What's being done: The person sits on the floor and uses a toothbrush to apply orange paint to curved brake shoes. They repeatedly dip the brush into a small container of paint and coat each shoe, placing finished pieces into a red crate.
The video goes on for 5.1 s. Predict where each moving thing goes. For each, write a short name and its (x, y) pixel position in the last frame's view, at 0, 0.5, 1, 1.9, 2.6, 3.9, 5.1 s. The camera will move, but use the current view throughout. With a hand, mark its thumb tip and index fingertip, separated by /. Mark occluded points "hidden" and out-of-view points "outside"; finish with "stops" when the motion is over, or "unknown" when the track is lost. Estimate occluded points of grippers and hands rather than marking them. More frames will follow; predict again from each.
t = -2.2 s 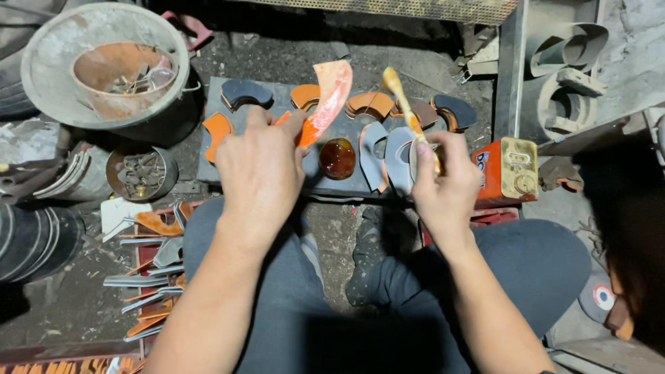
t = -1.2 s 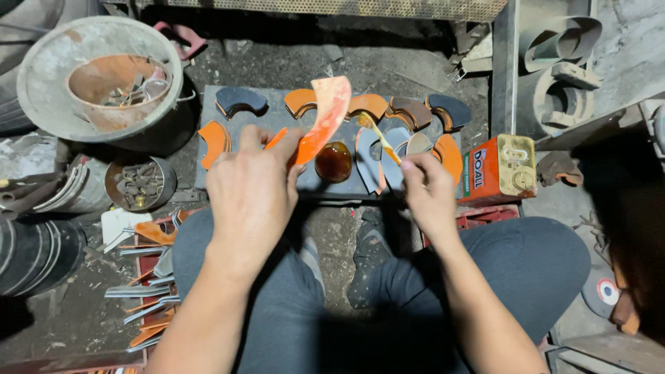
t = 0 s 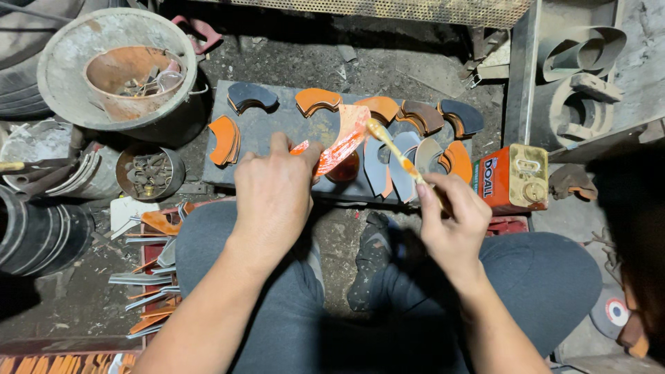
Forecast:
curved orange brake shoe piece: (339, 151) (349, 152) (353, 162) (356, 167) (350, 159) (356, 160) (359, 216)
yellowish toothbrush: (408, 166) (387, 179) (425, 153) (407, 167) (398, 183) (406, 174) (407, 203)
left hand: (296, 176)/(313, 154) (305, 175)/(322, 150) (309, 177)/(327, 156) (315, 179)/(331, 160) (307, 172)/(321, 152) (313, 177)/(331, 152) (345, 236)/(376, 219)
right hand: (419, 187)/(423, 180) (411, 193)/(412, 187) (438, 174)/(442, 168) (426, 180)/(428, 175) (420, 197)/(423, 192) (428, 192)/(431, 186) (433, 214)/(434, 209)

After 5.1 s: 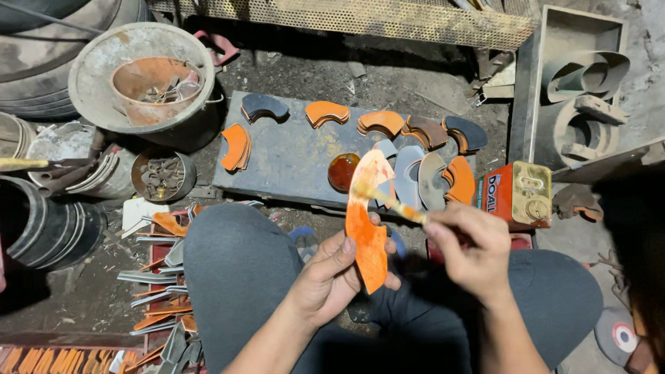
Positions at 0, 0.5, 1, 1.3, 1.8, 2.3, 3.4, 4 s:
yellowish toothbrush: (408, 212) (434, 190) (413, 219) (441, 192) (414, 209) (419, 221) (448, 193) (432, 195)
left hand: (346, 240)/(377, 226) (346, 238)/(375, 225) (347, 238)/(376, 223) (347, 240)/(374, 224) (345, 239)/(373, 222) (343, 239)/(376, 225) (351, 246)/(386, 236) (358, 253)/(388, 240)
right hand: (433, 224)/(434, 219) (452, 209)/(456, 203) (436, 231)/(438, 225) (459, 205)/(461, 205) (438, 220)/(443, 217) (441, 232)/(445, 225) (472, 208)/(476, 204) (456, 213)/(458, 211)

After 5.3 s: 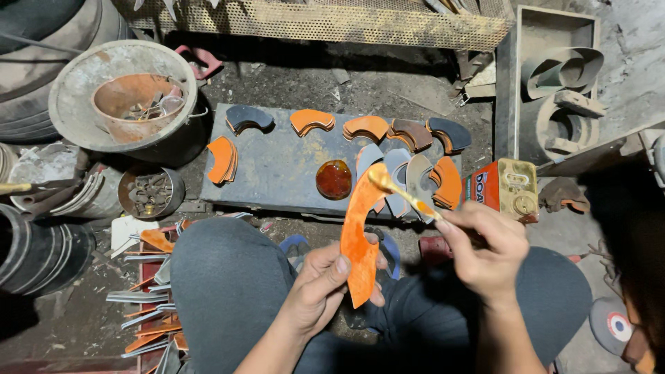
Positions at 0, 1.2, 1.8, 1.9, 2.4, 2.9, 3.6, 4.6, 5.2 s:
curved orange brake shoe piece: (355, 231) (344, 227) (353, 228) (354, 231) (375, 233) (236, 306) (276, 274) (272, 265) (269, 267)
yellowish toothbrush: (422, 207) (427, 203) (418, 231) (409, 233) (525, 167) hidden hidden hidden hidden
left hand: (343, 258)/(374, 244) (335, 253)/(364, 236) (340, 250)/(371, 241) (339, 252)/(371, 241) (344, 317)/(356, 270) (244, 322)/(229, 299) (285, 269)/(296, 261) (278, 261)/(286, 257) (273, 263)/(284, 258)
right hand: (445, 219)/(450, 218) (450, 217)/(456, 218) (444, 238)/(447, 237) (439, 236)/(443, 234) (522, 195)/(523, 196) (536, 183)/(536, 185) (552, 193)/(548, 194) (557, 183)/(548, 185) (560, 181)/(549, 183)

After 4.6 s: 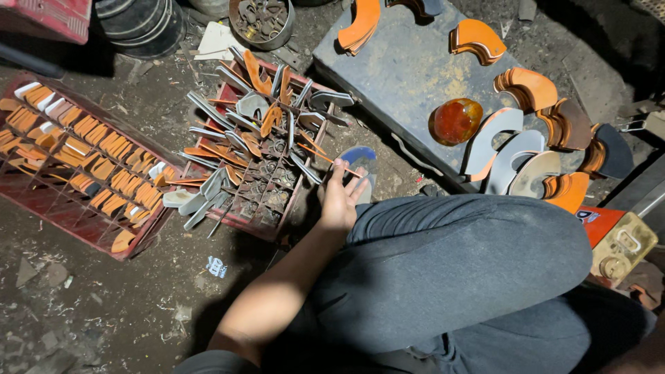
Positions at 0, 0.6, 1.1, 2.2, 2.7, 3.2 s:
curved orange brake shoe piece: (330, 161) (328, 161) (321, 161) (311, 150) stops
left hand: (338, 161)/(343, 161) (333, 160)/(340, 160) (336, 161)/(330, 165) (329, 156)/(336, 157) (324, 156)/(336, 157) (332, 180)/(341, 181)

